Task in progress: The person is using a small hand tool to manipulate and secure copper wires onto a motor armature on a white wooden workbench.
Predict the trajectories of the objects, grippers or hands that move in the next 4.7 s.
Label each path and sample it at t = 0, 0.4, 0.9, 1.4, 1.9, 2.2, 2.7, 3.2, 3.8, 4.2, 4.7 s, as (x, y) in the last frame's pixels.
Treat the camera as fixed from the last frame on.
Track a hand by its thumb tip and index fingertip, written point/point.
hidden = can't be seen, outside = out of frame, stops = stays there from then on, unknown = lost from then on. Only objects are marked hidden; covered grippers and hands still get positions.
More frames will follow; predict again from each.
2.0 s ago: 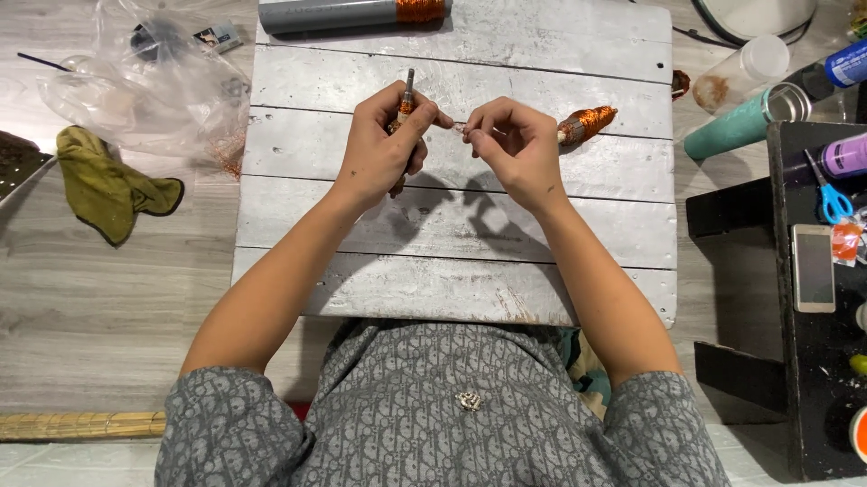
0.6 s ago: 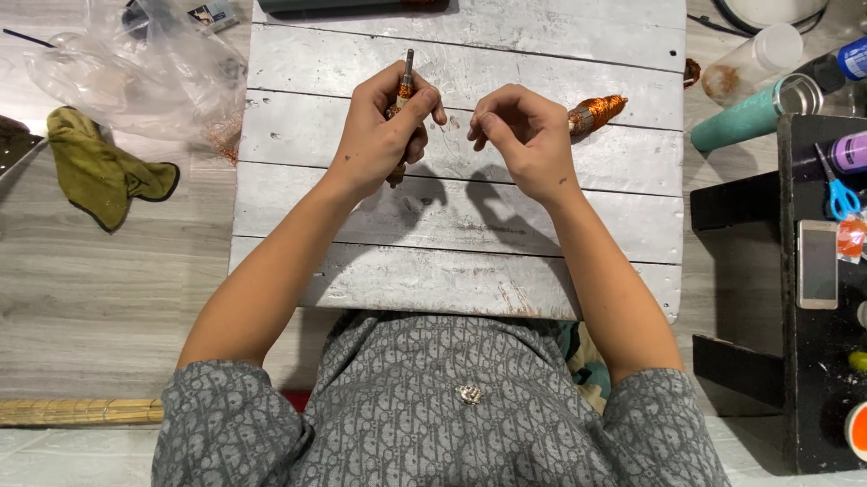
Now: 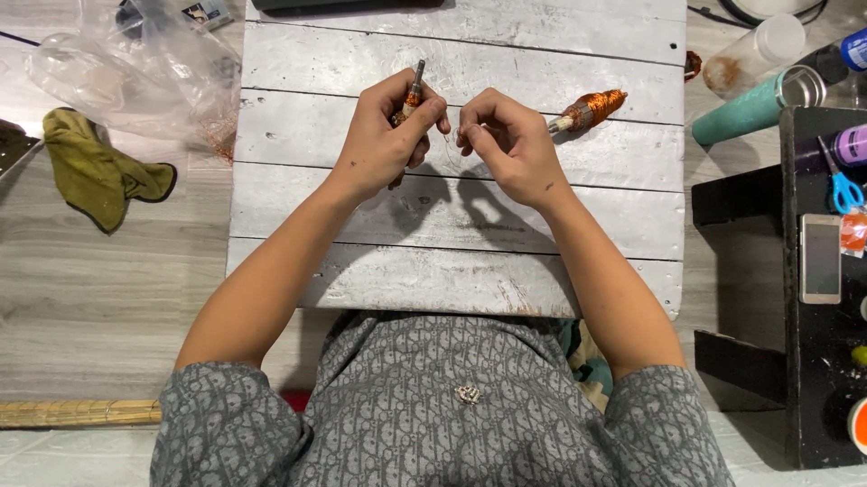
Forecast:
dark motor armature with small copper coil on shaft: (405, 122) (375, 107) (257, 48) (210, 29) (269, 48) (290, 66) (403, 98) (371, 86) (359, 76) (378, 90) (405, 108)
left hand: (444, 99)/(435, 116) (402, 67)/(397, 75) outside outside outside/(289, 11) (326, 16)/(315, 44) (445, 92)/(439, 109) (413, 84)/(409, 103) (410, 70)/(379, 86) (430, 85)/(396, 102) (439, 114)/(437, 123)
right hand: (468, 124)/(464, 132) (482, 125)/(478, 134) (529, 99)/(527, 117) (679, 56)/(670, 67) (725, 17)/(690, 32) (625, 153)/(615, 146) (446, 108)/(444, 144) (469, 119)/(460, 151) (550, 214)/(550, 228) (631, 245)/(664, 198) (453, 120)/(451, 121)

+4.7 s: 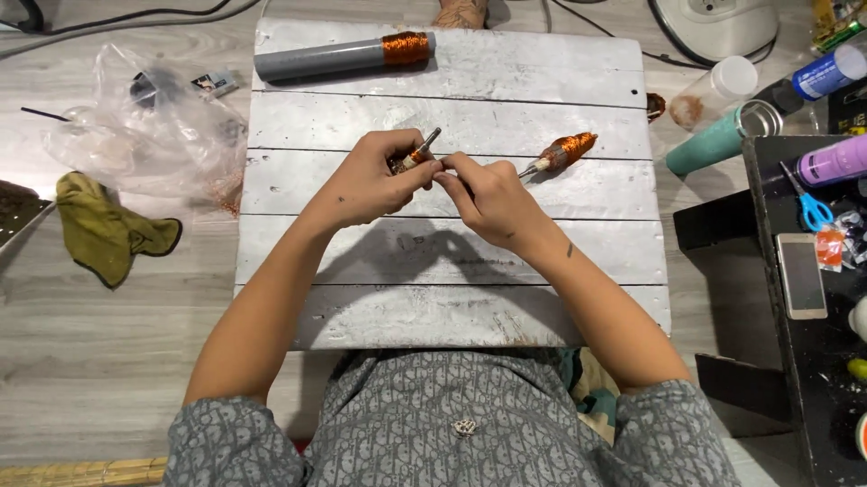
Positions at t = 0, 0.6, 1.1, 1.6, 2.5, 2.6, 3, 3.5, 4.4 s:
dark motor armature with small copper coil on shaft: (398, 166) (401, 212) (409, 189) (421, 226) (410, 204) (406, 197) (416, 219) (407, 220) (405, 206)
left hand: (429, 170)/(427, 178) (450, 245)/(424, 246) (438, 207)/(425, 204) (436, 244)/(431, 237) (433, 218)/(424, 215) (427, 206)/(419, 211) (429, 232)/(424, 230) (434, 233)/(419, 239) (424, 225)/(410, 214)
right hand: (441, 174)/(439, 174) (449, 208)/(440, 215) (457, 213)/(455, 214) (470, 182)/(458, 187) (456, 210)/(450, 218) (451, 203)/(449, 216) (454, 191)/(439, 202) (449, 184)/(437, 192) (446, 205)/(430, 213)

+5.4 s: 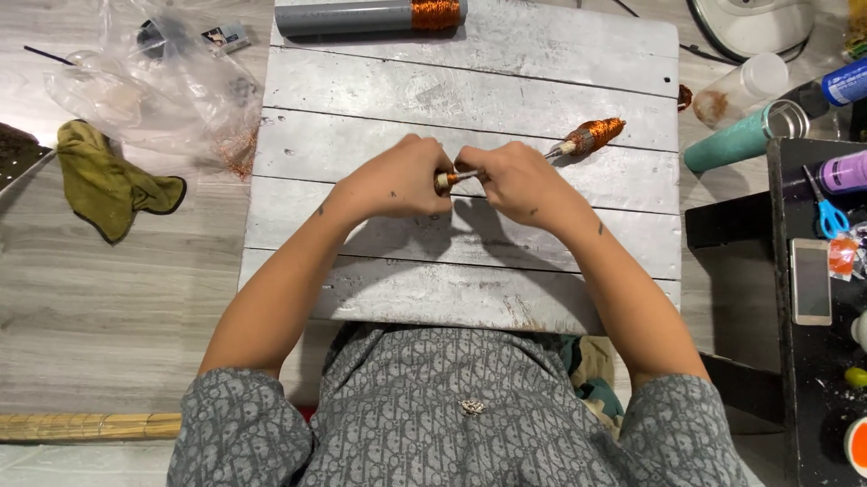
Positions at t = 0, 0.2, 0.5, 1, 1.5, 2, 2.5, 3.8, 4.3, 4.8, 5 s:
dark motor armature with small copper coil on shaft: (425, 184) (427, 193) (424, 171) (434, 158) (437, 176) (440, 157) (439, 151) (451, 179) (454, 193) (454, 190) (458, 187)
left hand: (449, 196)/(437, 201) (449, 210)/(436, 206) (447, 186)/(429, 181) (468, 150)/(450, 176) (465, 153)/(457, 184) (464, 140)/(457, 173) (465, 141)/(458, 141) (479, 168)/(472, 179) (481, 182)/(480, 186) (478, 170)/(481, 174) (487, 167)/(489, 172)
right hand: (488, 170)/(459, 162) (480, 159)/(465, 170) (476, 173)/(457, 171) (481, 154)/(473, 171) (487, 151)/(474, 171) (519, 131)/(504, 146) (478, 156)/(471, 136) (473, 169)/(461, 161) (484, 181)/(472, 186) (471, 206)/(474, 181) (467, 190)/(477, 178)

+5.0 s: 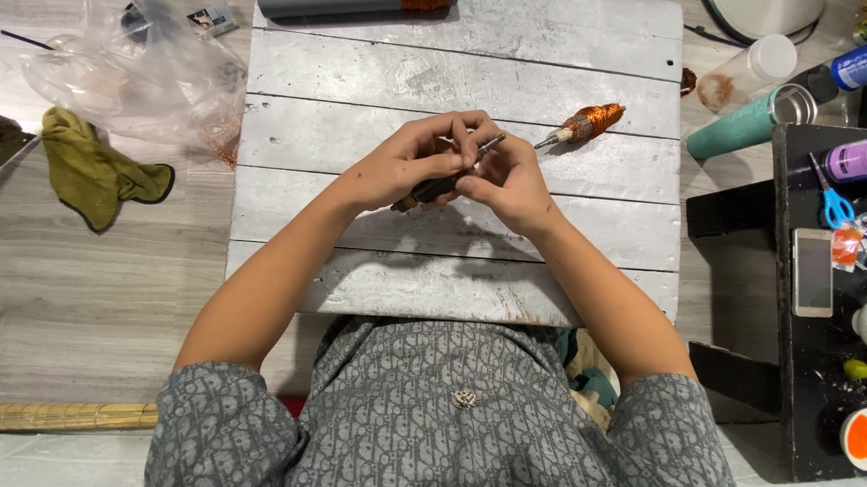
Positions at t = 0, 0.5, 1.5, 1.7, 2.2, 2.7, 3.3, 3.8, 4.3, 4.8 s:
dark motor armature with small copper coil on shaft: (442, 179) (441, 172) (440, 141) (441, 140) (453, 143) (451, 143) (456, 137) (461, 135) (470, 133) (479, 124)
left hand: (471, 157)/(473, 162) (460, 154)/(465, 157) (441, 111)/(436, 113) (447, 109)/(454, 102) (456, 112)/(477, 94) (456, 113)/(467, 101) (442, 114)/(452, 98) (445, 109)/(455, 91) (447, 99)/(456, 89) (449, 97)/(446, 101)
right hand: (452, 182)/(463, 169) (463, 154)/(461, 143) (445, 159)/(432, 165) (443, 157)/(427, 172) (433, 169)/(455, 154) (452, 146)/(436, 166) (450, 149)/(446, 133) (448, 148)/(468, 104) (465, 135)/(481, 103) (490, 121)/(473, 116)

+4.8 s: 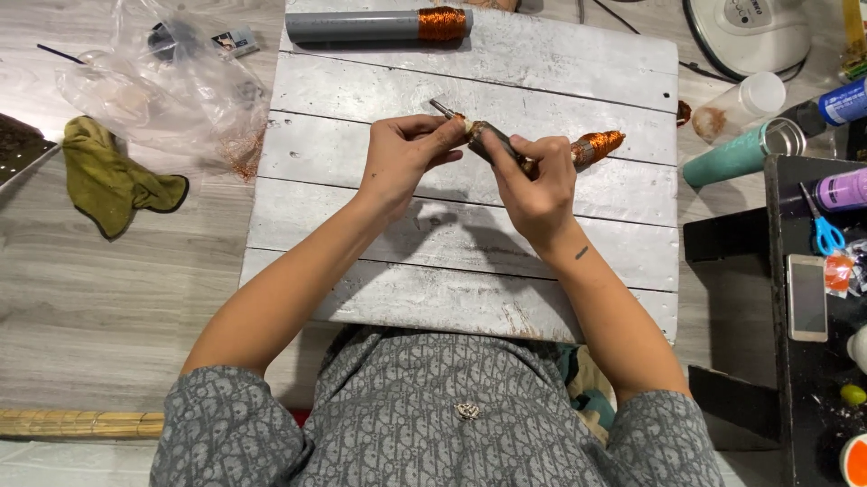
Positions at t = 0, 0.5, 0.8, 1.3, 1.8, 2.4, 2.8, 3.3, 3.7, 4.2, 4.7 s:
dark motor armature with small copper coil on shaft: (493, 145) (503, 139) (486, 145) (472, 155) (468, 164) (460, 163) (459, 160) (456, 156) (457, 163) (444, 147) (456, 153)
left hand: (466, 120)/(462, 124) (479, 140)/(469, 103) (470, 131)/(486, 107) (476, 142)/(492, 107) (488, 149)/(506, 134) (489, 156)/(502, 149) (487, 153)/(498, 148) (480, 155)/(487, 142) (480, 162)/(482, 148) (470, 143)/(472, 140) (480, 150)/(485, 133)
right hand: (503, 142)/(489, 137) (491, 140)/(514, 111) (465, 154)/(494, 118) (509, 130)/(516, 109) (508, 135)/(510, 138) (568, 107)/(569, 114) (599, 99)/(610, 96) (530, 134)/(533, 118) (538, 125)/(527, 121) (528, 188)/(510, 187) (496, 152)/(483, 161)

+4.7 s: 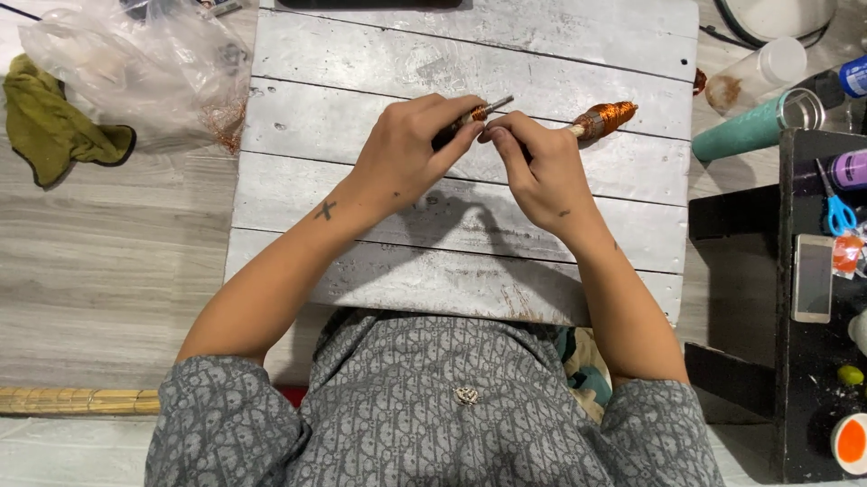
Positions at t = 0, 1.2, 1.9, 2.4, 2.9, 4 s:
dark motor armature with small copper coil on shaft: (452, 127) (413, 111) (412, 115) (424, 130) (424, 154) (433, 176)
left hand: (480, 125)/(485, 105) (434, 76)/(432, 55) (444, 142)/(434, 127) (445, 144)/(432, 138) (433, 175)/(430, 164) (439, 192)/(427, 190)
right hand: (497, 127)/(482, 137) (510, 126)/(494, 134) (478, 149)/(471, 157) (473, 158)/(472, 168) (466, 162)/(463, 168) (487, 148)/(472, 146)

